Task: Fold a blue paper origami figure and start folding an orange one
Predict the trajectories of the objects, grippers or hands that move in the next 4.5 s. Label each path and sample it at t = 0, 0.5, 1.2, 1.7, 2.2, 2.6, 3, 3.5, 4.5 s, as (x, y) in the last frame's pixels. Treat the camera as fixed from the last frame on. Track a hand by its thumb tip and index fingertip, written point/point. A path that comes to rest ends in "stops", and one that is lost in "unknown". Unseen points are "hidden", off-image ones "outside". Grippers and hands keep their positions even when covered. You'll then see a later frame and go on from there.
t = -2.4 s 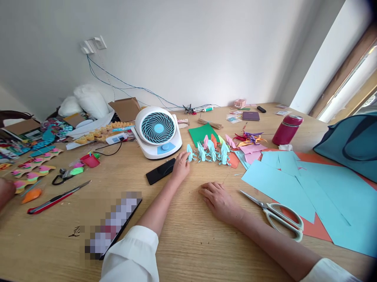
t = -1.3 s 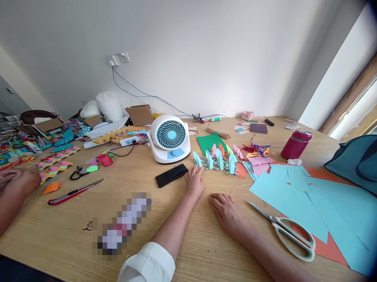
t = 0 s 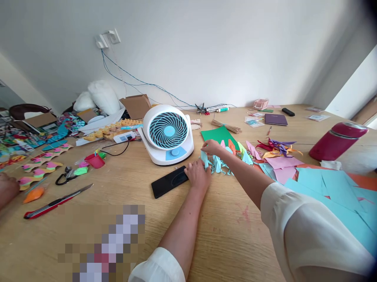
left hand: (209, 168)/(205, 166) (206, 167)/(204, 167) (206, 166)/(203, 167) (197, 170)/(200, 168) (197, 179)/(203, 175) (194, 176)/(200, 174) (202, 182)/(208, 181) (215, 213)/(223, 213) (221, 216)/(227, 217)
right hand: (200, 150)/(202, 149) (200, 153)/(202, 152) (203, 151)/(205, 150) (221, 173)/(217, 172) (205, 167)/(209, 165) (226, 166)/(224, 167) (231, 206)/(229, 211) (269, 280)/outside (302, 252)/(291, 249)

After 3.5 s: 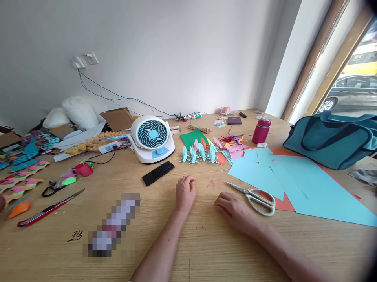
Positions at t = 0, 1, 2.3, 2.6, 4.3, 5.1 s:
light blue paper sheet: (256, 175) (256, 175) (255, 177) (253, 177) (300, 163) (314, 186)
left hand: (191, 184)/(196, 183) (195, 185)/(199, 184) (195, 185)/(199, 185) (196, 185)/(199, 185) (197, 184)/(199, 185) (215, 196)/(220, 195)
right hand: (218, 204)/(216, 211) (237, 189)/(234, 191) (255, 163)/(261, 163) (252, 167)/(256, 165) (314, 160)/(314, 160) (252, 220)/(244, 198)

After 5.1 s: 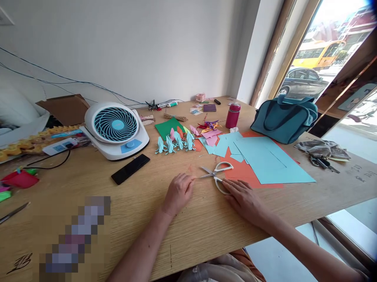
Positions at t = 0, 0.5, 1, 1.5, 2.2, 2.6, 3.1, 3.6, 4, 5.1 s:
white-handled scissors: (217, 175) (208, 179) (208, 177) (209, 179) (209, 179) (209, 179) (209, 176) stops
orange paper sheet: (242, 172) (242, 172) (242, 172) (242, 172) (242, 172) (242, 172) (242, 172) (267, 160) (255, 158) (291, 146)
left hand: (193, 183)/(198, 180) (209, 202)/(212, 187) (208, 199)/(206, 189) (208, 197)/(206, 188) (208, 197)/(206, 188) (208, 195)/(207, 185) (237, 193)/(239, 190) (240, 190)/(239, 187) (236, 180)/(238, 180) (235, 158)/(238, 160)
right hand: (227, 197)/(219, 180) (227, 195)/(221, 176) (243, 188)/(235, 179) (249, 182)/(238, 178) (251, 180)/(234, 174) (247, 175)/(236, 168) (256, 184)/(248, 182) (257, 187)/(244, 185) (253, 177)/(246, 175) (271, 173)/(266, 165)

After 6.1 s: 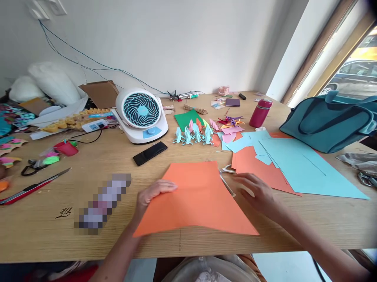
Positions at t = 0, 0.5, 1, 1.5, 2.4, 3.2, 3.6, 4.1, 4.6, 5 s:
white-handled scissors: (225, 177) (220, 183) (222, 205) (230, 207) (231, 185) (273, 166) (280, 173) stops
orange paper sheet: (194, 200) (173, 175) (166, 173) (166, 173) (174, 174) (205, 194) (207, 185) (206, 185) (204, 178) (204, 163)
left hand: (169, 196)/(177, 190) (152, 184)/(153, 181) (149, 181)/(147, 181) (149, 183)/(147, 182) (155, 185)/(155, 183) (185, 210)/(191, 204) (184, 204)/(192, 202) (184, 207)/(189, 202) (181, 193)/(173, 204) (185, 171)/(184, 168)
right hand: (240, 188)/(231, 182) (218, 188)/(213, 179) (228, 210)/(218, 206) (227, 175)/(228, 166) (232, 194)/(224, 181) (269, 166)/(265, 157) (241, 194)/(228, 186) (234, 200)/(229, 194) (232, 181)/(221, 183) (227, 174)/(222, 176)

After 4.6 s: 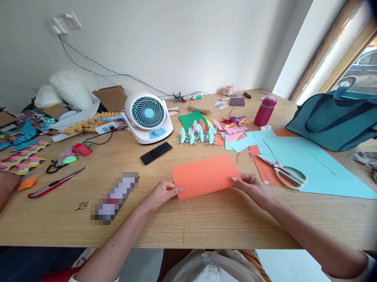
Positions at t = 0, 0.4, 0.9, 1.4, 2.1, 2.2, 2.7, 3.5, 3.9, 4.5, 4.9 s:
orange paper sheet: (206, 176) (207, 161) (206, 173) (203, 175) (201, 181) (201, 180) (201, 180) (208, 179) (212, 188) stops
left hand: (184, 189)/(177, 200) (188, 169)/(188, 166) (207, 178)/(210, 175) (205, 178)/(205, 179) (205, 183)/(204, 184) (204, 177)/(204, 176) (201, 168)/(201, 170) (204, 162)/(209, 154) (211, 173)/(218, 155) (210, 173)/(206, 178) (210, 173)/(206, 178)
right hand: (232, 179)/(223, 180) (228, 172)/(224, 174) (229, 185)/(224, 181) (224, 183)/(216, 182) (221, 183)/(213, 181) (221, 184)/(213, 184) (227, 189)/(221, 191) (231, 166)/(231, 160) (231, 169)/(227, 168) (233, 166)/(233, 172) (232, 166)/(233, 172)

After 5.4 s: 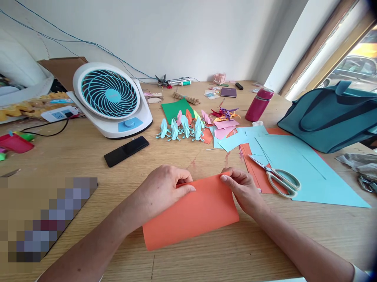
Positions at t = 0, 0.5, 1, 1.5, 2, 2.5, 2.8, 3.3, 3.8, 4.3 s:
orange paper sheet: (192, 211) (195, 207) (201, 189) (200, 183) (197, 183) (198, 184) (197, 184) (197, 183) (196, 182) (195, 178)
left hand: (191, 188)/(186, 196) (190, 186)/(187, 192) (174, 176)/(169, 178) (177, 163)/(169, 167) (174, 158)/(167, 165) (172, 157)/(165, 165) (171, 159)/(167, 164) (173, 159)/(165, 164) (173, 156)/(167, 161) (173, 153)/(166, 158)
right hand: (221, 176)/(223, 185) (223, 175)/(224, 183) (236, 167)/(235, 172) (236, 166)/(236, 172) (237, 168)/(235, 173) (237, 169)/(236, 172) (236, 170)/(234, 171) (236, 169)/(234, 172) stops

